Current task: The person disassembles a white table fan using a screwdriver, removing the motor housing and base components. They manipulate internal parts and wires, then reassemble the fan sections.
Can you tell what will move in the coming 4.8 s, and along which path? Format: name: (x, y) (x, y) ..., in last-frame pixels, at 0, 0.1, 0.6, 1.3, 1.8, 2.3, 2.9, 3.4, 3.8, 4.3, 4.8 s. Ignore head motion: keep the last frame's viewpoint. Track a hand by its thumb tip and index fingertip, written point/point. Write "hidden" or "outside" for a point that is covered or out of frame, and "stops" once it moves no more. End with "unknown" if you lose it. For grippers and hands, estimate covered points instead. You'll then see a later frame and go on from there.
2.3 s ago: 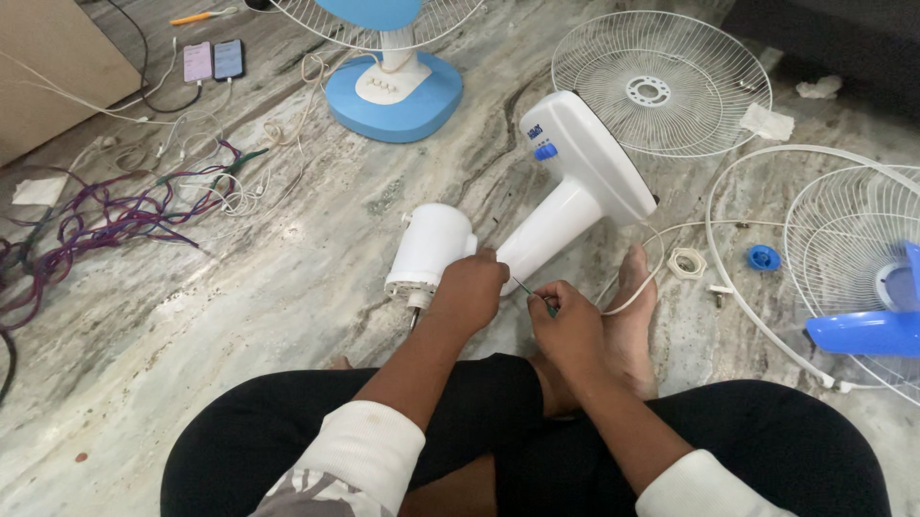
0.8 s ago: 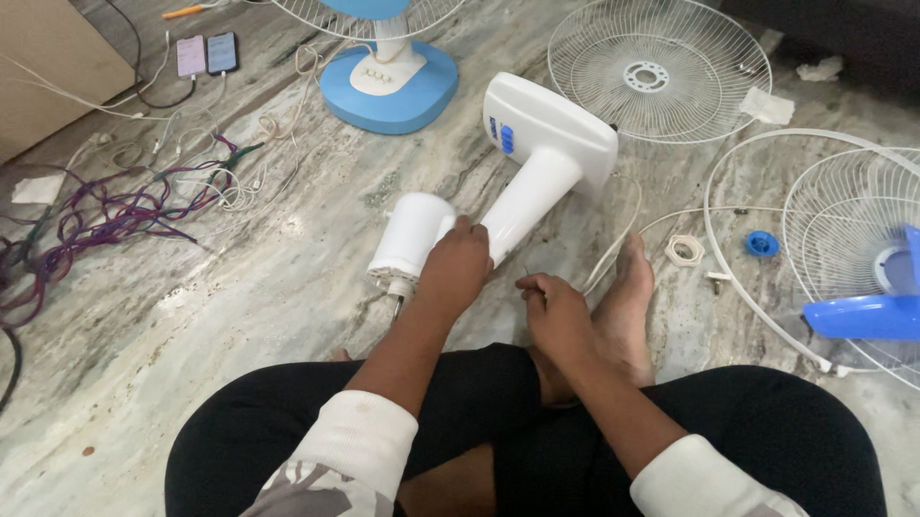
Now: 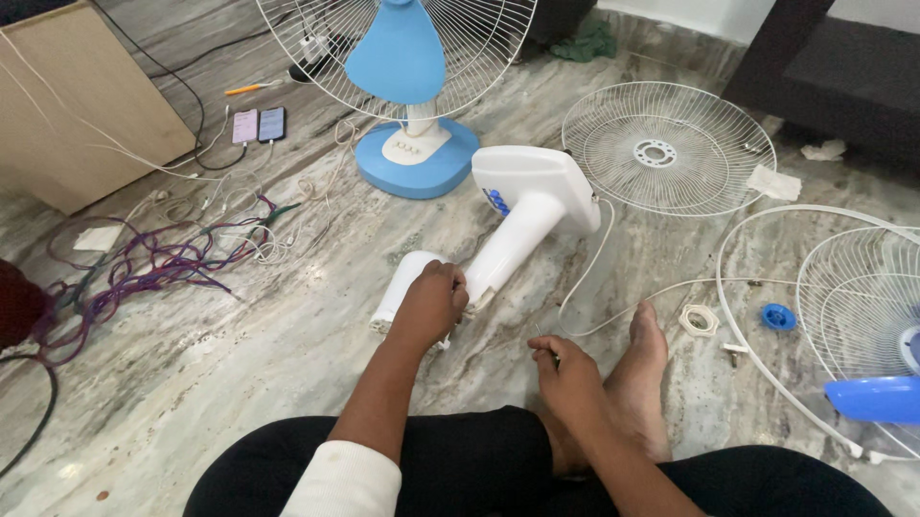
white table fan body: (503, 253) (504, 254) (522, 272) (514, 263) (512, 262) (513, 264) (514, 271) (519, 269) (516, 270) (509, 266) (465, 249)
green-handled screwdriver: (552, 356) (542, 354) (499, 345) (500, 346) (500, 336) (501, 343) (500, 345) (502, 345) (503, 347) (492, 344) (491, 334)
left hand: (461, 292)/(460, 286) (462, 293)/(461, 287) (485, 308)/(481, 305) (474, 306)/(468, 306) (473, 294)/(458, 303) (480, 296)/(458, 303) (480, 297)/(464, 310) (479, 312)/(479, 306) (484, 302)/(468, 299) (462, 290)/(449, 307) (411, 263)/(396, 281)
right hand: (543, 351)/(535, 342) (529, 353)/(518, 345) (507, 324)/(493, 315) (493, 321)/(481, 319) (504, 302)/(484, 316) (496, 306)/(481, 317) (496, 313)/(486, 323) (496, 318)/(494, 325) (497, 315)/(494, 325) (490, 302)/(480, 327) (475, 339)/(467, 342)

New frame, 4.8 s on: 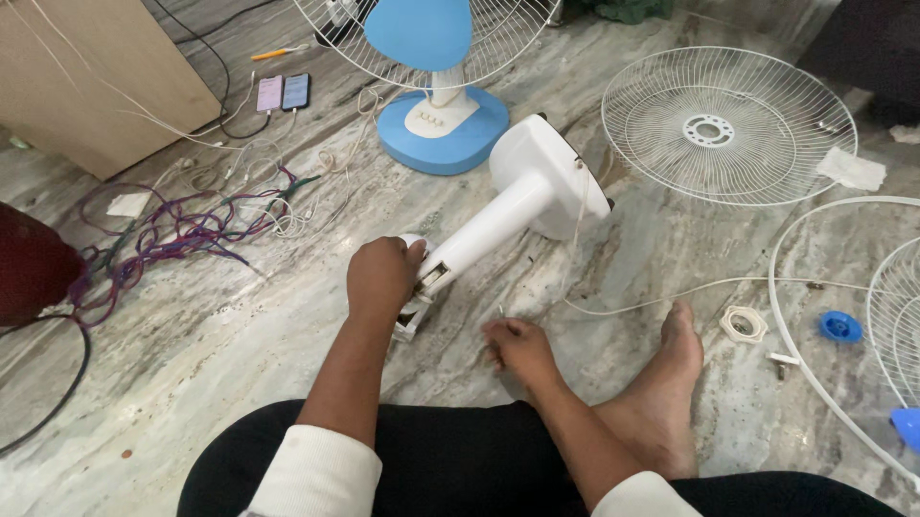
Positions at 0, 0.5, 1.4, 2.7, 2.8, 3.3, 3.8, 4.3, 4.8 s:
white table fan body: (482, 234) (492, 251) (542, 283) (540, 289) (543, 288) (549, 278) (543, 281) (542, 285) (525, 247)
green-handled screwdriver: (507, 325) (500, 319) (504, 346) hidden hidden (586, 358) (799, 363) (781, 387) (742, 302)
short metal pivot pin: hidden hidden hidden (478, 288) (489, 290) (560, 316) (770, 348) (749, 357) (747, 361)
left hand: (423, 248)/(407, 267) (425, 276)/(429, 274) (486, 308)/(467, 316) (470, 288)/(477, 280) (475, 298)/(484, 287) (540, 324)/(549, 298) (494, 324)/(498, 284) (486, 331)/(484, 300) (492, 310)/(478, 284)
right hand: (490, 329)/(482, 331) (490, 325)/(480, 326) (496, 305)/(486, 315) (505, 318)/(516, 355) (512, 322)/(520, 351) (571, 326)/(573, 332) (790, 353)/(791, 356) (772, 380)/(787, 387) (725, 298)/(752, 284)

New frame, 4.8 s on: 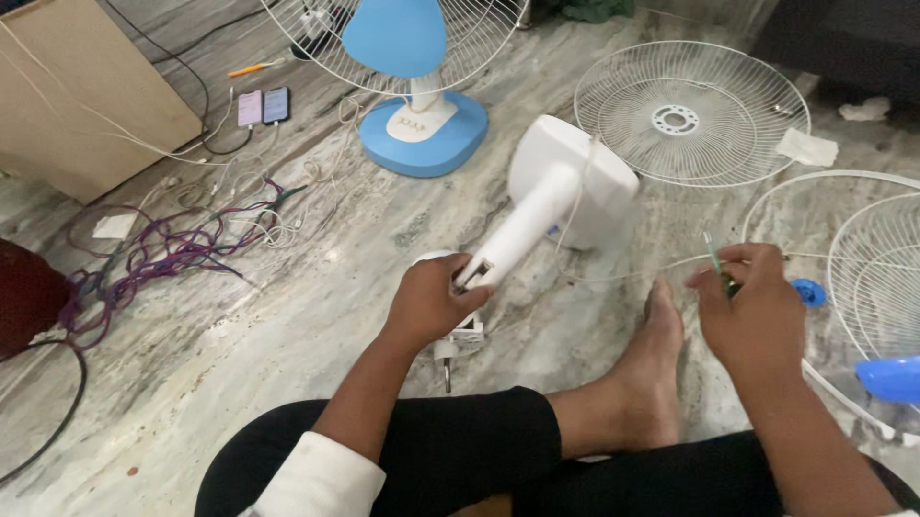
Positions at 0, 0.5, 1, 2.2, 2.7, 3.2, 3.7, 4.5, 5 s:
green-handled screwdriver: (722, 273) (540, 326) (507, 291) (509, 299) (503, 296) (501, 292) (514, 291) (473, 281) (498, 288)
left hand: (489, 294)/(475, 270) (469, 257)/(474, 250) (466, 253)/(473, 262) (468, 257)/(471, 273) stops
right hand: (706, 269)/(730, 255) (525, 326)/(527, 307) (499, 294)/(497, 273) (499, 299)/(496, 289) (489, 300)/(490, 280) (498, 297)/(494, 284) (499, 293)/(504, 278) (478, 299)/(480, 287) (488, 295)/(487, 282)

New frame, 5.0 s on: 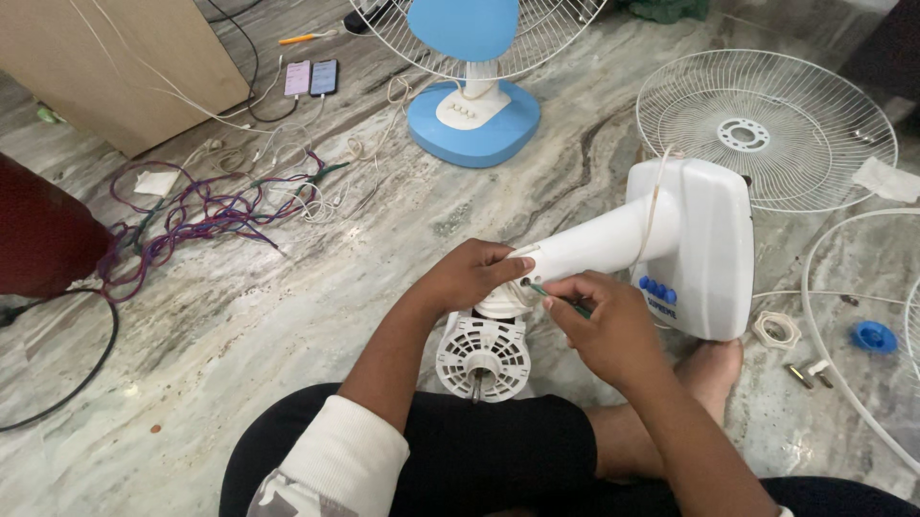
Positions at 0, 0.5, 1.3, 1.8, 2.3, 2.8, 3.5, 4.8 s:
green-handled screwdriver: (561, 299) (564, 309) (525, 294) (532, 296) (554, 306) (551, 311) (546, 322) (523, 337)
right hand: (550, 304)/(548, 291) (557, 315)/(557, 295) (536, 336)/(532, 307) (536, 327)/(537, 304) (556, 310)/(547, 296) (542, 312)/(541, 299) (540, 305)/(539, 295) (519, 322)/(527, 308)

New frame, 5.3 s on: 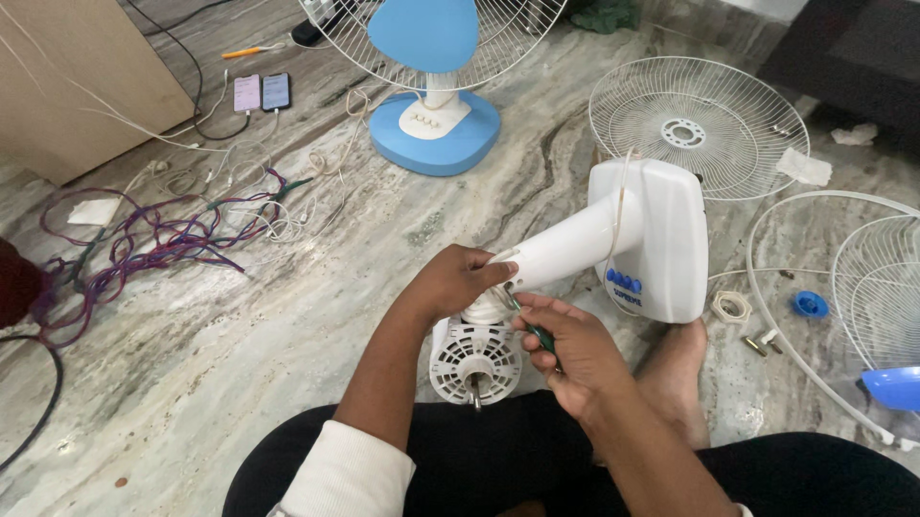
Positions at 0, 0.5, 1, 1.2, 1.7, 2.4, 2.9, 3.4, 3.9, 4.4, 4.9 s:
green-handled screwdriver: (536, 329) (540, 330) (494, 330) (495, 330) (534, 321) (492, 328) (504, 328) (514, 315) (558, 305) (553, 301) (545, 294)
right hand: (528, 313)/(519, 301) (532, 312)/(523, 299) (495, 318)/(499, 306) (497, 319)/(504, 304) (530, 301)/(538, 289) (493, 314)/(506, 306) (503, 315)/(520, 299) (507, 320)/(525, 302) (544, 307)/(546, 291) (534, 305)/(535, 292) (537, 299)/(537, 289)

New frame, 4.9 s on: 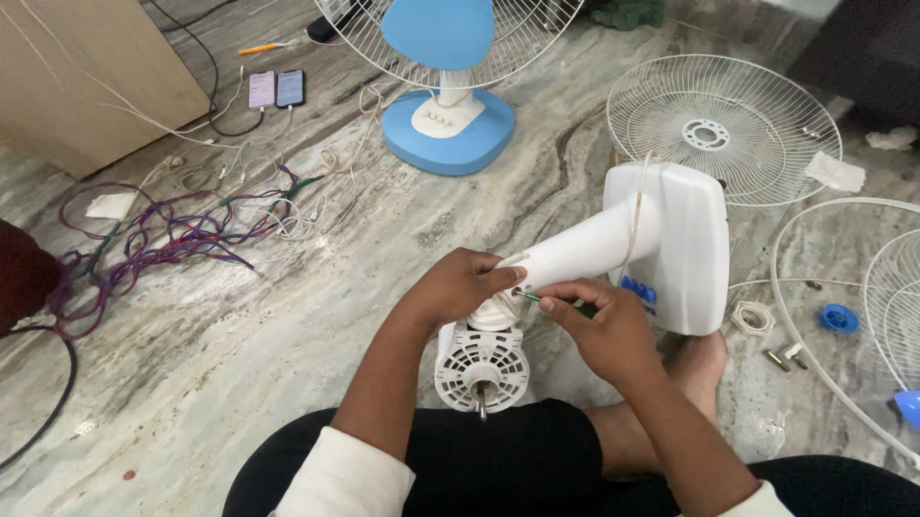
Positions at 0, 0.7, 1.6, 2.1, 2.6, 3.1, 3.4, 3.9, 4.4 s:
left hand: (522, 275)/(514, 286) (519, 274)/(512, 283) (517, 287)/(519, 268) (506, 281)/(516, 266) (507, 281)/(515, 264) (503, 282)/(511, 262) (503, 281)/(513, 262) (500, 281)/(509, 260) (501, 280)/(507, 257)

